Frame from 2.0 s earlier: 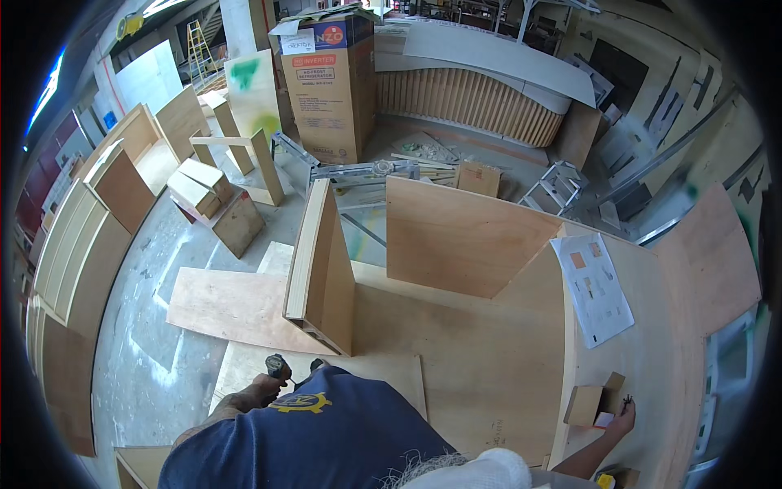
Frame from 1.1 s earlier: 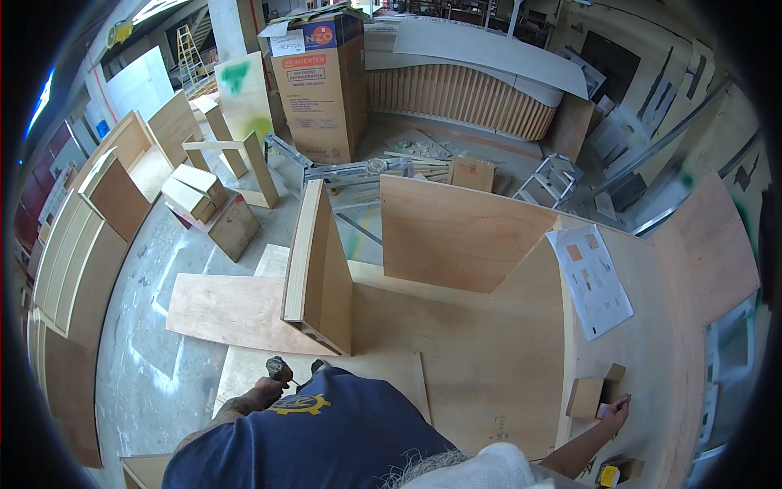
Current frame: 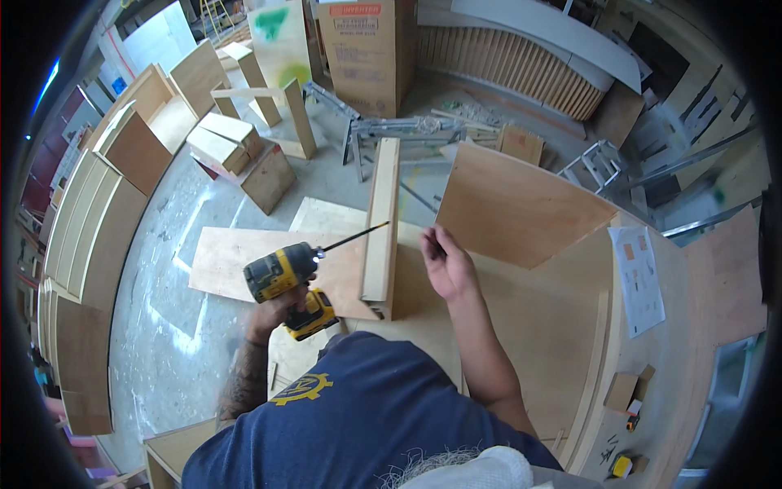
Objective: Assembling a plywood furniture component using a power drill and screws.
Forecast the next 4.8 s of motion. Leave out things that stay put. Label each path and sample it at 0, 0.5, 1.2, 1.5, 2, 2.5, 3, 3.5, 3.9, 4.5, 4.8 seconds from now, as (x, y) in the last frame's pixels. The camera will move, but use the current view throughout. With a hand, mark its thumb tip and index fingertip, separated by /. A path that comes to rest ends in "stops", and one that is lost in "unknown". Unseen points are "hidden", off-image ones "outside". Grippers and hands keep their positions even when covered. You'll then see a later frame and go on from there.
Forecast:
yellow and black cordless impact driver: (285, 276) (265, 270) (275, 249) (288, 225) (304, 207) (326, 199) (332, 196) (330, 193) (332, 193) stops
handful of black screws: (435, 244) (348, 238) hidden hidden hidden hidden hidden hidden hidden hidden hidden
left hand: (303, 287)/(307, 275) (276, 281)/(278, 275) (281, 253)/(294, 254) (292, 228)/(304, 233) (311, 209)/(319, 215) (332, 201)/(339, 210) (337, 199)/(343, 207) (336, 198)/(337, 205) (339, 199)/(340, 206) (346, 198)/(347, 206) (345, 195)/(349, 204)
right hand: (446, 230)/(440, 228) (356, 222)/(352, 221) (353, 205)/(349, 208) (369, 184)/(381, 190) (397, 181)/(422, 184) (400, 184)/(419, 190) (399, 183)/(417, 189) (397, 184)/(412, 188) stops

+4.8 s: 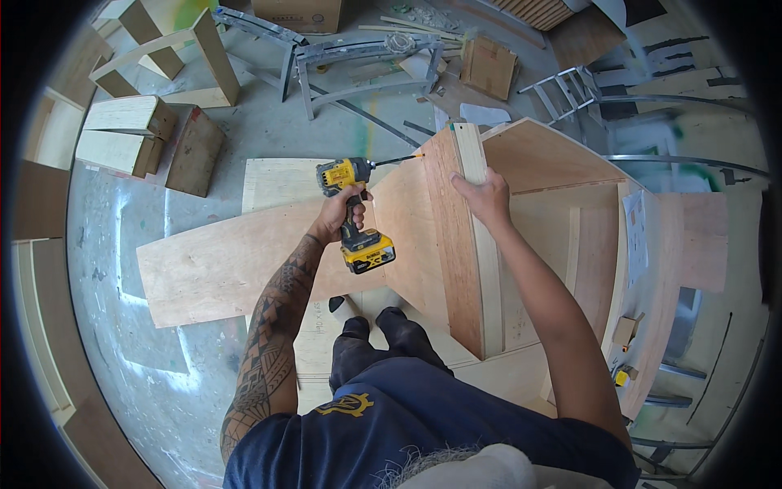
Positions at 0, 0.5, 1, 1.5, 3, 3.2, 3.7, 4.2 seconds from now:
yellow and black cordless impact driver: (345, 180) (303, 276) (272, 371) (289, 365) (303, 291) (300, 250) (314, 211) (328, 176)
left hand: (361, 184)/(367, 194) (318, 277)/(327, 283) (290, 374)/(291, 376) (314, 372)/(316, 353) (330, 300)/(342, 287) (325, 258)/(340, 251) unknown
right hand: (456, 174)/(468, 169) (475, 151)/(493, 150) (410, 303)/(402, 299) (401, 272)/(397, 270) (420, 213)/(414, 216) (450, 179)/(482, 167) (451, 176)/(461, 176) (453, 178)/(462, 177)

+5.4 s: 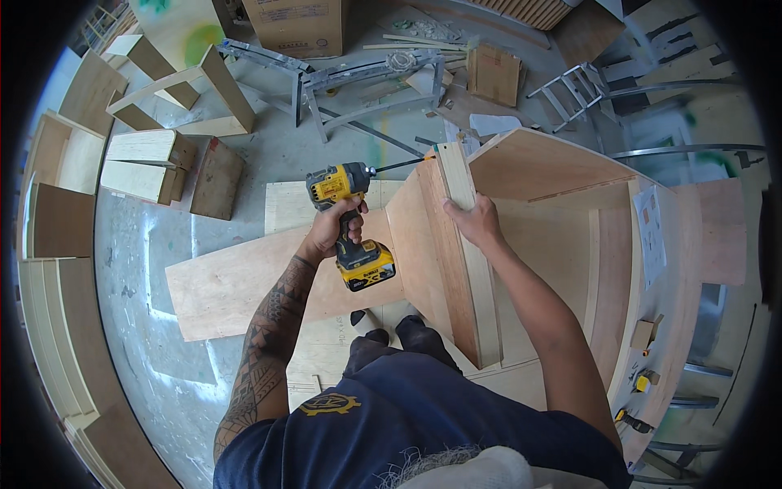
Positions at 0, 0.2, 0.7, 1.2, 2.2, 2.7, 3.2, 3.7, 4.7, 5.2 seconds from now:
yellow and black cordless impact driver: (338, 188) (340, 189) (330, 225) (327, 339) (308, 365) (309, 355) (317, 281) (330, 212) (333, 196) (338, 192)
left hand: (358, 198)/(362, 207) (359, 197)/(365, 207) (348, 226)/(363, 233) (343, 345)/(340, 346) (331, 374)/(334, 360) (331, 363)/(336, 349) (334, 283)/(352, 280) (347, 214)/(361, 220) (349, 202)/(355, 212) (354, 197)/(359, 208)
right hand: (447, 200)/(458, 195) (447, 199)/(461, 195) (440, 193)/(464, 182) (492, 203)/(490, 191) (397, 274)/(392, 285) (392, 268)/(393, 278) (431, 227)/(441, 219) (454, 224)/(484, 209) (455, 230)/(482, 215) (454, 234)/(482, 221)

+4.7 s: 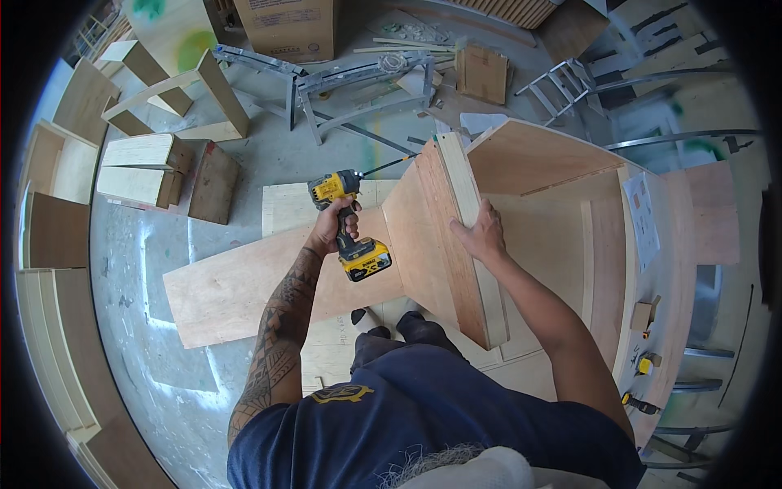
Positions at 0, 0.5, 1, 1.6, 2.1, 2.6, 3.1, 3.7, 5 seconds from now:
yellow and black cordless impact driver: (335, 191) (339, 186) (345, 187) (326, 285) (326, 355) (378, 406) (391, 406) (380, 383) (389, 364)
left hand: (351, 195)/(356, 205) (356, 191)/(360, 202) (361, 188)/(372, 198) (342, 287)/(353, 291) (348, 360)/(350, 354) (398, 411)/(395, 394) (406, 413)/(405, 400) (395, 393)/(400, 380) (405, 372)/(412, 367)
right hand: (454, 219)/(479, 204) (454, 223)/(479, 210) (452, 223)/(478, 209) (448, 212)/(476, 194) (505, 216)/(505, 215) (499, 322)/(496, 322) (469, 341)/(466, 342) (466, 328)/(461, 331) (479, 291)/(506, 274)

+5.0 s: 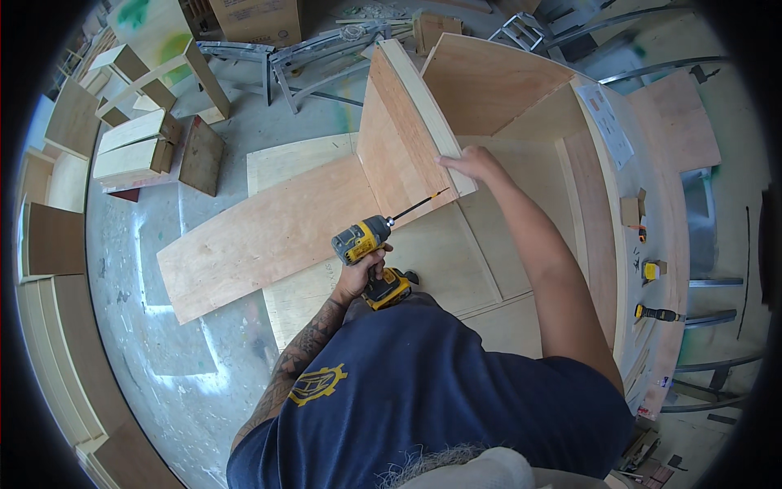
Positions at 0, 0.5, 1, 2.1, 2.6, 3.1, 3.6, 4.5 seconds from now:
yellow and black cordless impact driver: (363, 243) (366, 239) (367, 234) (339, 274) (308, 261) (301, 209) (323, 178) (323, 175)
left hand: (381, 250)/(388, 247) (385, 246)/(389, 249) (388, 240)/(394, 243) (362, 277)/(363, 272) (335, 262)/(338, 255) (324, 217)/(330, 211) (343, 182)/(350, 179) (344, 178)/(353, 180)
right hand: (440, 161)/(468, 155) (435, 161)/(462, 156) (434, 162)/(460, 156) (435, 234)/(430, 231) (396, 202)/(389, 200) (391, 143)/(386, 144) (399, 121)/(392, 123) (403, 131)/(401, 135)

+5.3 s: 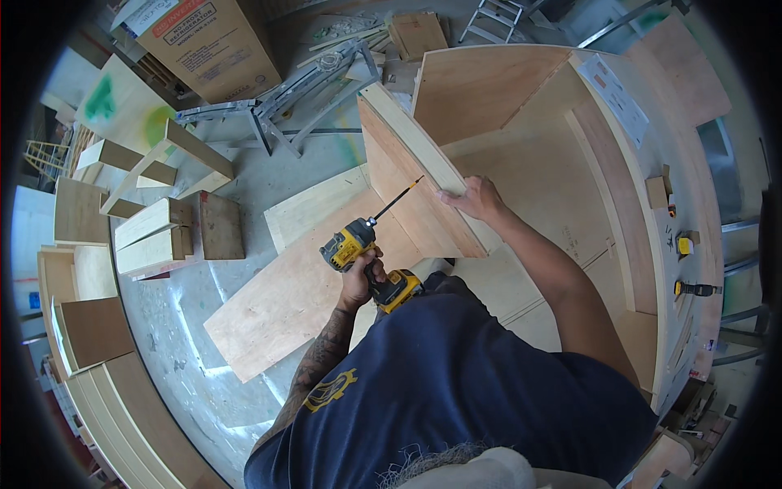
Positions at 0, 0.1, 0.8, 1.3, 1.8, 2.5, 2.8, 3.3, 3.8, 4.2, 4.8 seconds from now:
yellow and black cordless impact driver: (349, 247) (350, 246) (353, 240) (327, 268) (361, 304) (393, 322) (392, 320) (390, 313) (384, 307) (371, 289) (355, 247)
left hand: (372, 249)/(378, 251) (373, 248)/(380, 250) (374, 239)/(384, 243) (349, 271)/(354, 268) (374, 314)/(373, 307) (409, 329)/(411, 322) (409, 324)/(413, 320) (408, 316)/(413, 314) (400, 307)/(408, 305) (387, 287)/(397, 286) (368, 246)/(380, 247)
right hand: (439, 196)/(466, 187) (439, 196)/(464, 187) (438, 196)/(461, 187) (511, 185)/(506, 180) (474, 265)/(478, 259) (448, 254)/(446, 255) (447, 253)/(444, 253) (448, 250)/(446, 249) (438, 241)/(433, 241) (418, 241)/(416, 237) (461, 219)/(464, 190)

